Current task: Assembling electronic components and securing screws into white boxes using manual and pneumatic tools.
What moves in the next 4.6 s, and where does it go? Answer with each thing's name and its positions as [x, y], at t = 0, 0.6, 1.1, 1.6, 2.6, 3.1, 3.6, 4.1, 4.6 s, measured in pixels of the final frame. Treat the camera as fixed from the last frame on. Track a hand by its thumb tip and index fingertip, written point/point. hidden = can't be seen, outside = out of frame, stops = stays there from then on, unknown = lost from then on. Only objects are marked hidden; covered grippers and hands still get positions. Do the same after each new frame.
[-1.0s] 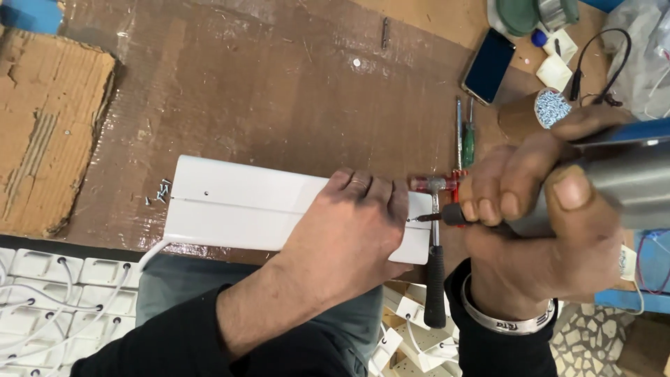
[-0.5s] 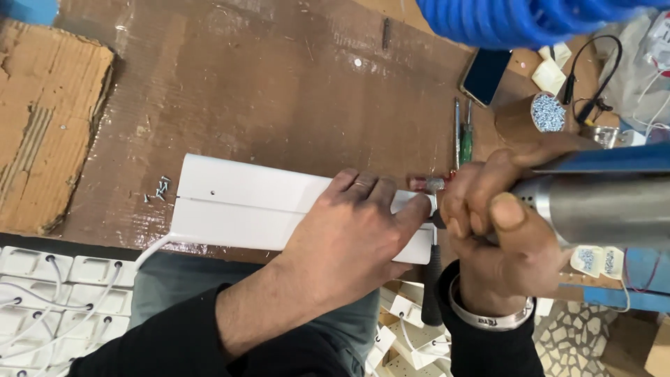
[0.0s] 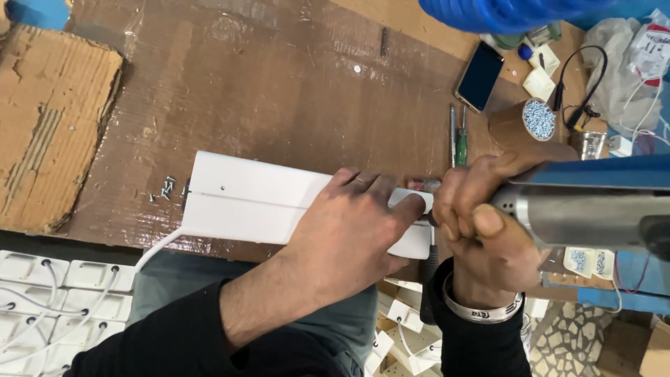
silver pneumatic screwdriver with blue coiled hose: [565, 213] [548, 222] [552, 232] [565, 202] [520, 233] [435, 243] [427, 242] [437, 169] [412, 132]
small metal screw: hidden hidden hidden hidden hidden [259, 260] [267, 256] [252, 222] [252, 202]
left hand: [404, 264]/[409, 212] [403, 262]/[410, 198] [403, 259]/[411, 197] [404, 257]/[416, 191] [171, 196]/[159, 192] [243, 276]/[252, 253] [256, 273]/[262, 248] [269, 223]/[233, 164] [300, 224]/[247, 143]
right hand: [482, 214]/[501, 175] [447, 212]/[481, 168] [451, 218]/[493, 188] [473, 197]/[499, 170] [502, 152]/[475, 152] [471, 209]/[455, 168] [416, 226]/[411, 159] [367, 135]/[412, 81] [331, 106]/[378, 63]

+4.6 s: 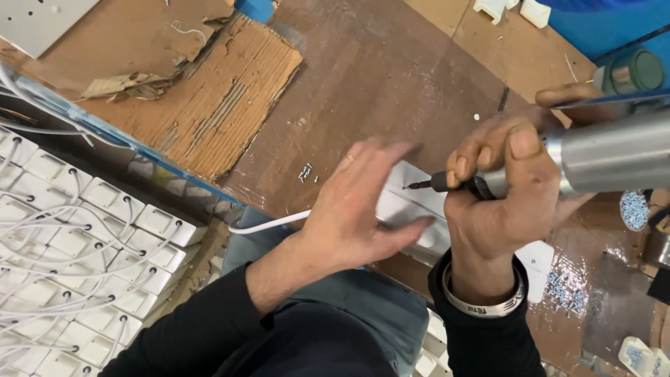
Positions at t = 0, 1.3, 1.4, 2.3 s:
silver pneumatic screwdriver with blue coiled hose: [581, 162] [548, 169] [546, 168] [548, 161]
left hand: [425, 219]/[416, 141] [419, 193]/[405, 177] stops
right hand: [517, 128]/[559, 106] [458, 152]/[507, 122] [459, 153]/[511, 122] [453, 144]/[502, 117]

